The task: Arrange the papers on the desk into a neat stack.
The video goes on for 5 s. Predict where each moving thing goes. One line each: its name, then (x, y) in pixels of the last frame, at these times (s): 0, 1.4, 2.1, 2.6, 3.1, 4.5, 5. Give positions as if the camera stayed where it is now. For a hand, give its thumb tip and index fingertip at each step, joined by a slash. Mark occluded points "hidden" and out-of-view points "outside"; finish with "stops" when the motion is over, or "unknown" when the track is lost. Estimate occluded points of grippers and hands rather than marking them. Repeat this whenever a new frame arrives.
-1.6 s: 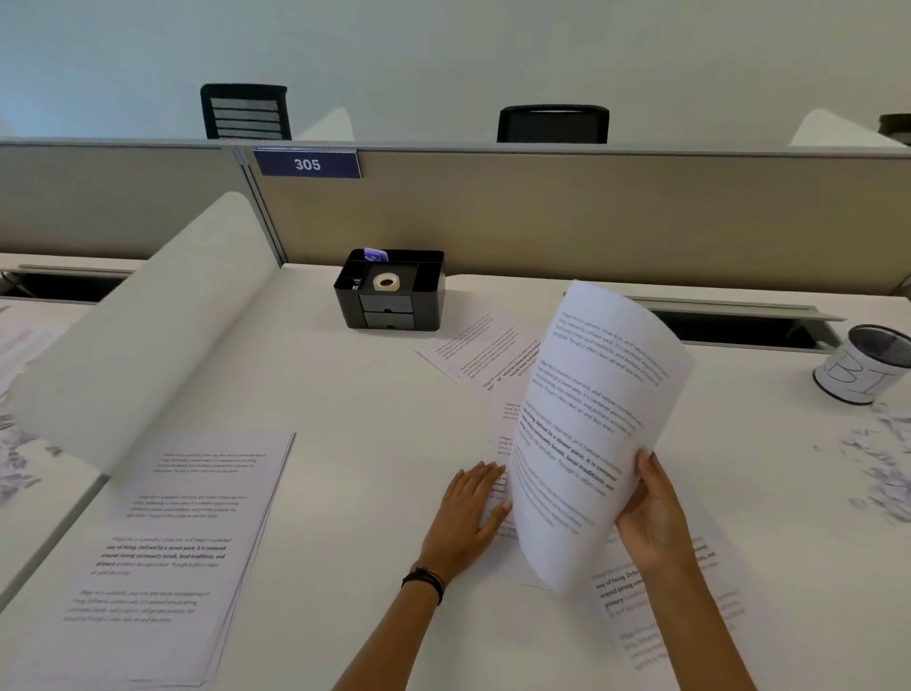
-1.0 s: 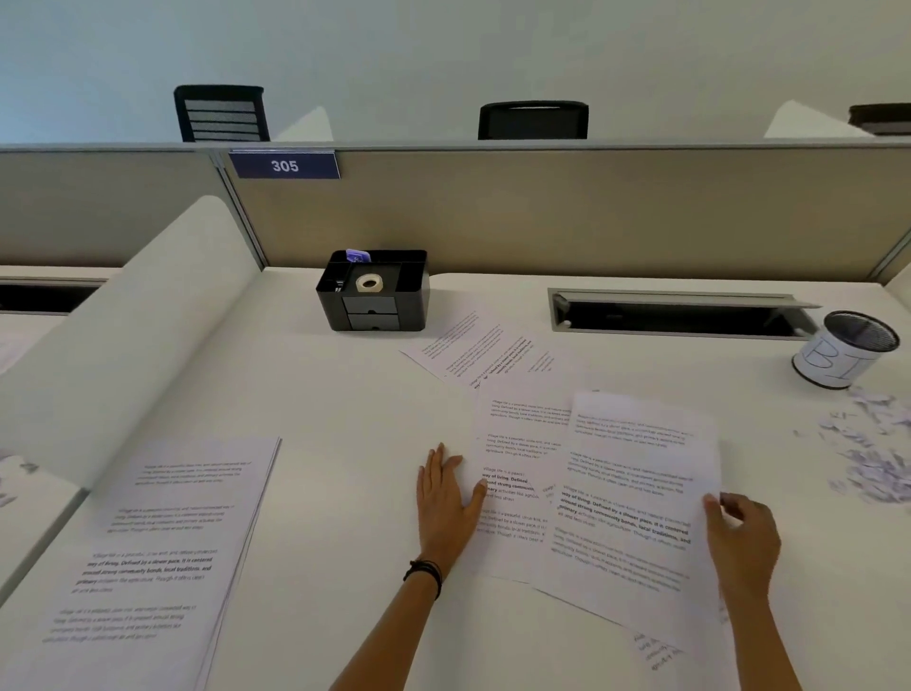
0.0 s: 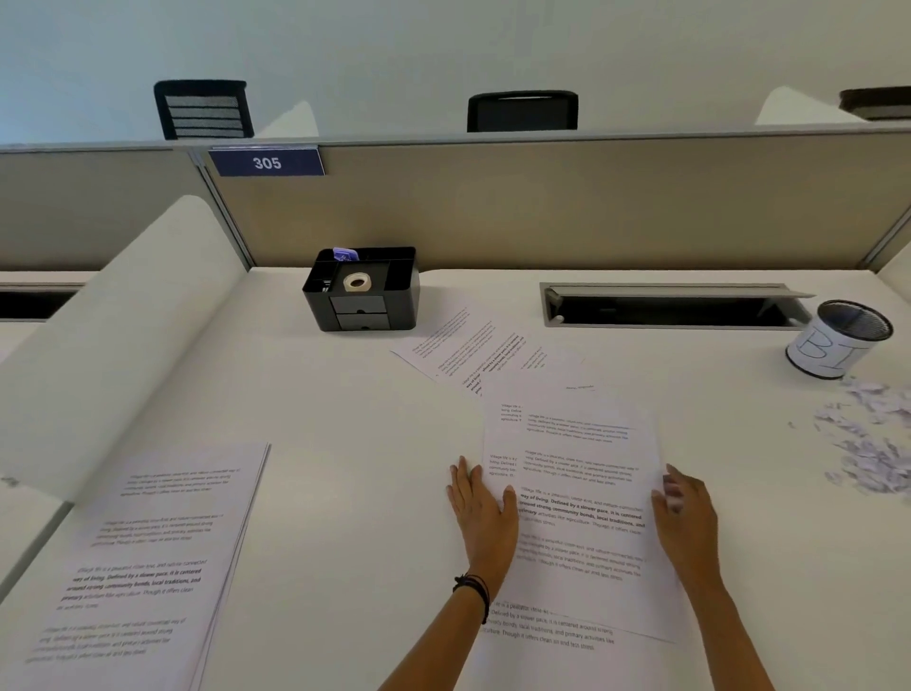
printed paper sheet: (584, 510) (568, 479) (587, 396) (586, 354) (568, 410) (545, 402) (467, 429)
printed paper sheet: (505, 456) (562, 444) (571, 331) (569, 292) hidden hidden hidden
printed paper sheet: (562, 627) (573, 589) (659, 479) hidden hidden hidden hidden
left hand: (505, 485)/(475, 460) (526, 463)/(512, 436) (512, 396)/(503, 381) (500, 375)/(479, 348) (516, 400)/(493, 371) (202, 522)/(193, 501) (61, 638)/(10, 654)
right hand: (659, 497)/(669, 471) (613, 486)/(624, 456) (642, 411)/(648, 394) (644, 394)/(652, 372) (613, 420)/(621, 400) (581, 434)/(586, 418) (510, 454)/(512, 437)

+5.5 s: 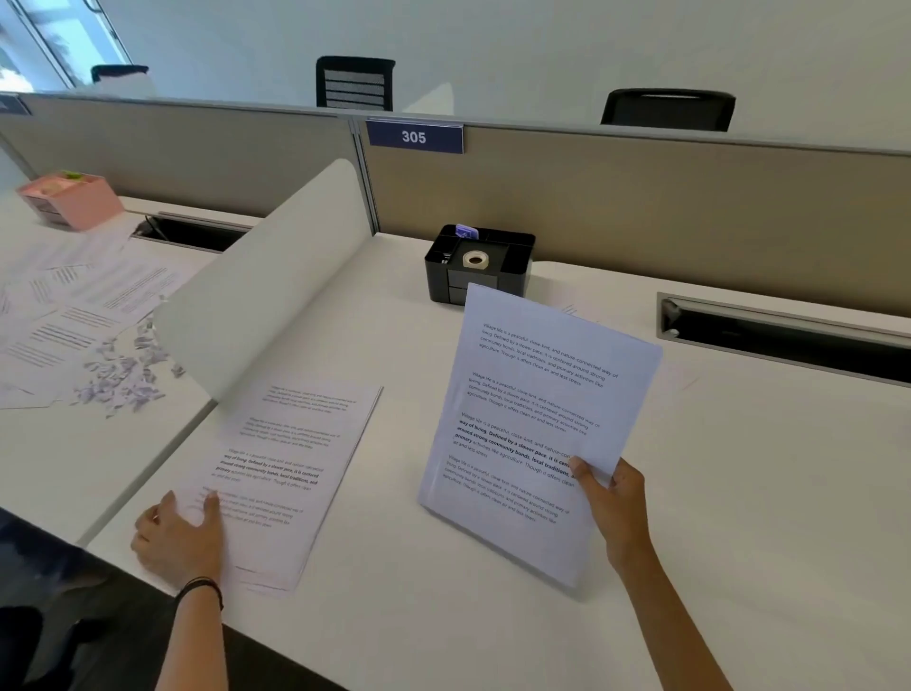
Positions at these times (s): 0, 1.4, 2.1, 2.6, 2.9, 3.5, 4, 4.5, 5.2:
stack of printed papers: (275, 474) (275, 474) (275, 474) (275, 474) (275, 474) (275, 474) (275, 474) (275, 474) (347, 463)
printed paper sheet: (530, 427) (397, 440) (363, 452) (355, 454) (355, 454) (355, 454) (355, 454) (355, 454) hidden
printed paper sheet: (610, 336) (610, 336) (610, 336) (604, 428) (590, 442) (600, 456) (561, 449) (441, 469) (355, 462)
left hand: (212, 497)/(171, 501) (334, 438)/(331, 428) (311, 438)/(298, 416) (506, 459)/(501, 434) (531, 470)/(510, 432) (537, 451)/(511, 426) (490, 446)/(477, 406) (370, 436)/(382, 407) (322, 426)/(278, 428)
right hand: (570, 458)/(573, 445) (518, 463)/(517, 446) (572, 460)/(581, 459) (550, 495)/(547, 483) (633, 503)/(662, 472) (607, 500)/(638, 490) (587, 492)/(601, 478) (579, 511)/(563, 496) (577, 513)/(560, 499)

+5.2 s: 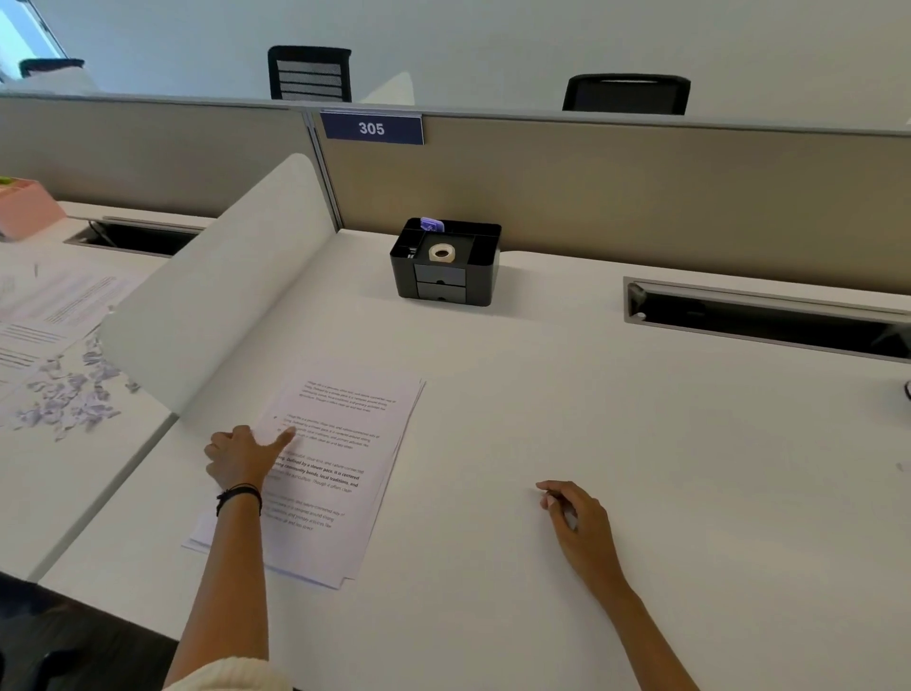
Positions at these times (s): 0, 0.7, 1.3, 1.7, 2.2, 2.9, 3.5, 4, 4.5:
stack of printed papers: (317, 470) (371, 466) (435, 498) (510, 512) (578, 454) (658, 426) (671, 435) (674, 435) (666, 428)
printed paper sheet: (325, 470) (368, 463) (425, 479) (492, 495) hidden hidden hidden hidden hidden
left hand: (292, 433)/(245, 438) (342, 438)/(282, 429) (403, 443)/(360, 427) (444, 449)/(415, 434) (497, 418)/(480, 399) (550, 388)/(533, 363) (566, 388)/(543, 358) (571, 394)/(553, 356) (555, 336)/(551, 323)
right hand: (555, 502)/(537, 489) (555, 500)/(536, 489) (546, 501)/(532, 483) (543, 507)/(527, 489) (613, 467)/(623, 447) (684, 416)/(697, 406) (703, 425)/(725, 407) (718, 432)/(726, 406) (707, 433)/(698, 410)

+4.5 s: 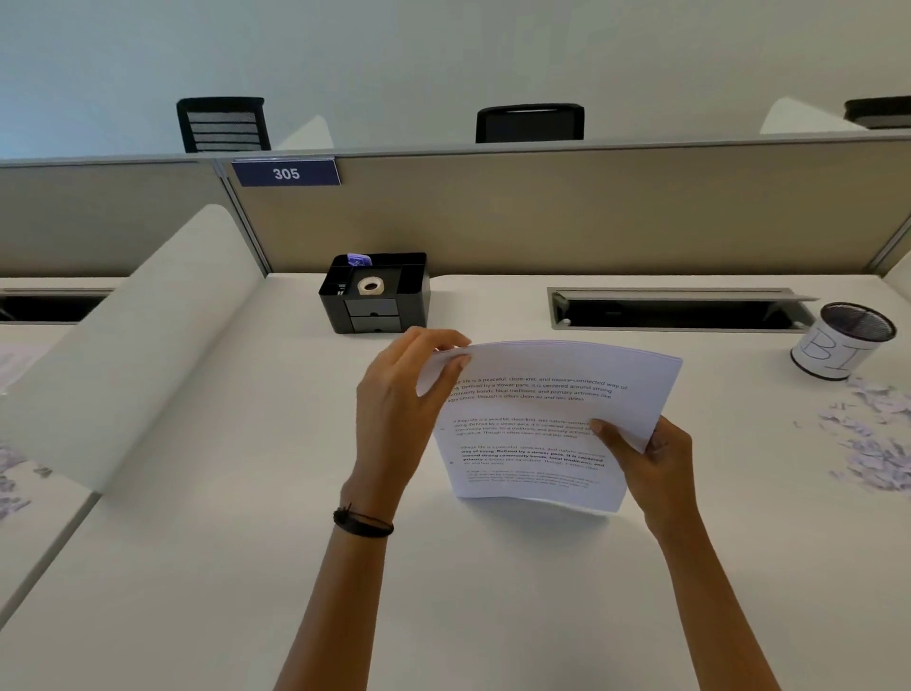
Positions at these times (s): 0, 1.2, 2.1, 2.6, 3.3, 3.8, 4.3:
stack of printed papers: (544, 425) (525, 422) (530, 423) (532, 427) (532, 428) (531, 436) (525, 428)
left hand: (463, 354)/(460, 342) (416, 390)/(420, 401) (434, 444)/(440, 434) (437, 446)/(430, 436) (448, 451)/(429, 436) (442, 461)/(431, 450) (409, 441)/(402, 436)
right hand: (607, 422)/(602, 403) (626, 447)/(644, 412) (594, 457)/(598, 442) (601, 455)/(609, 442) (596, 459)/(607, 441) (593, 464)/(601, 451) (572, 454)/(586, 439)

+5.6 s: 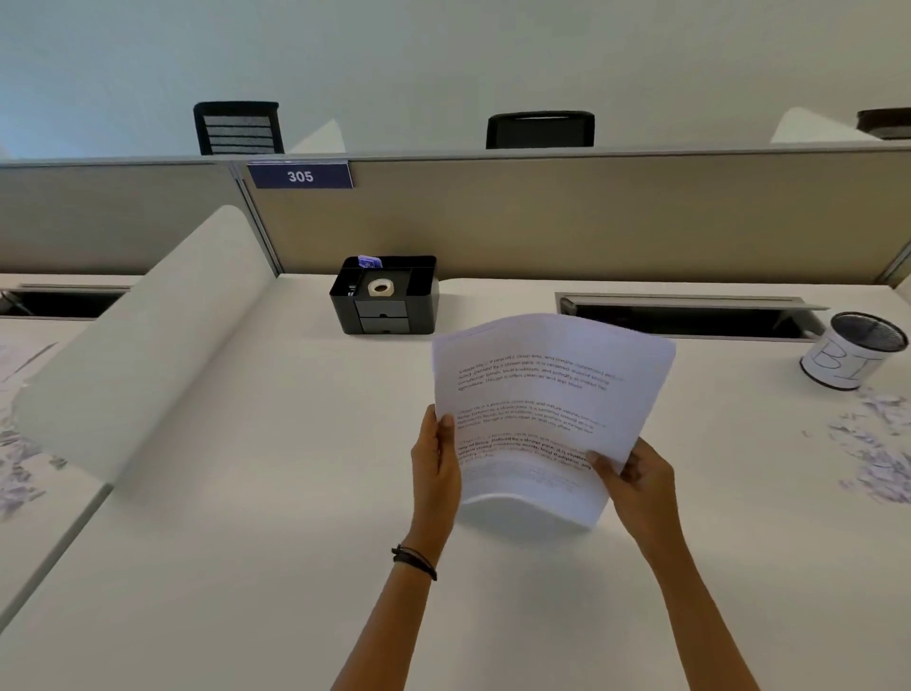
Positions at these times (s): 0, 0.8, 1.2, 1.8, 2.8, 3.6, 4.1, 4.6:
stack of printed papers: (538, 416) (539, 402) (540, 409) (526, 432) (506, 508) (477, 515) (364, 514) (261, 507)
left hand: (449, 413)/(469, 408) (457, 414)/(476, 411) (459, 431)/(475, 422) (441, 419)/(457, 415) (427, 484)/(435, 490) (399, 490)/(416, 478) (291, 489)/(305, 473) (185, 494)/(204, 477)
right hand: (588, 457)/(594, 447) (583, 456)/(590, 433) (585, 458)/(594, 432) (577, 457)/(578, 441) (553, 505)/(564, 479) (533, 507)/(559, 486) (430, 511)/(437, 487) (323, 509)/(337, 473)

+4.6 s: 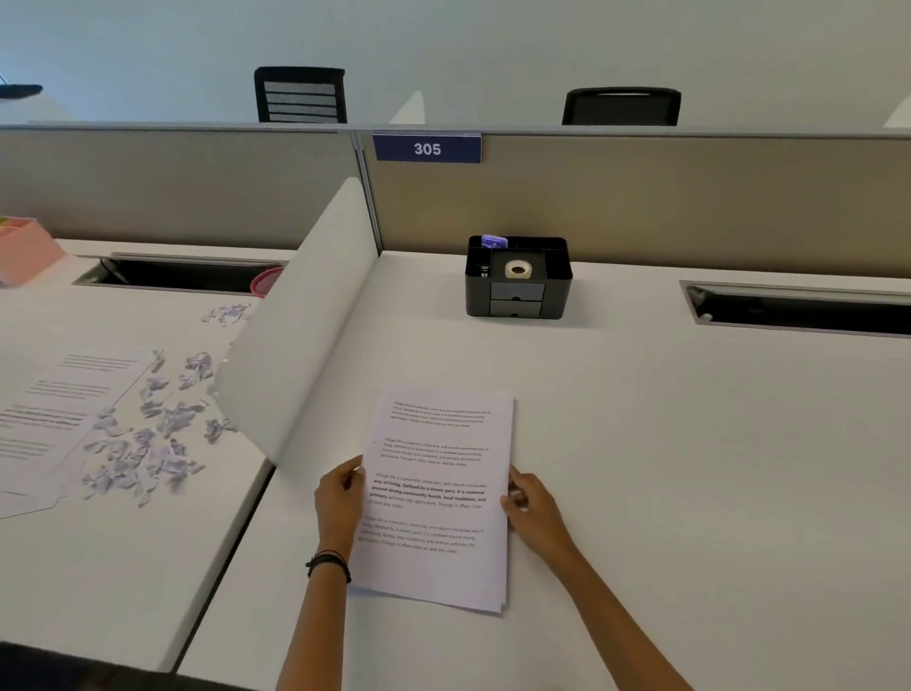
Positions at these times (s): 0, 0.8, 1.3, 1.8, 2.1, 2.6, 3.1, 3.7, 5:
stack of printed papers: (436, 490) (411, 483) (453, 405) (513, 412) (519, 418) (487, 425) (416, 470) (408, 481) (407, 482)
left hand: (358, 474)/(370, 458) (343, 454)/(349, 440) (370, 406)/(374, 395) (430, 413)/(446, 404) (432, 420)/(448, 419) (407, 404)/(416, 393) (347, 445)/(351, 433) (342, 457)/(340, 447) (442, 467)/(452, 451)
right hand: (503, 495)/(506, 459) (483, 491)/(480, 468) (523, 437)/(530, 418) (578, 437)/(587, 403) (583, 442)/(598, 406) (550, 440)/(546, 411) (470, 468)/(459, 452) (470, 476)/(465, 462) (590, 515)/(584, 493)

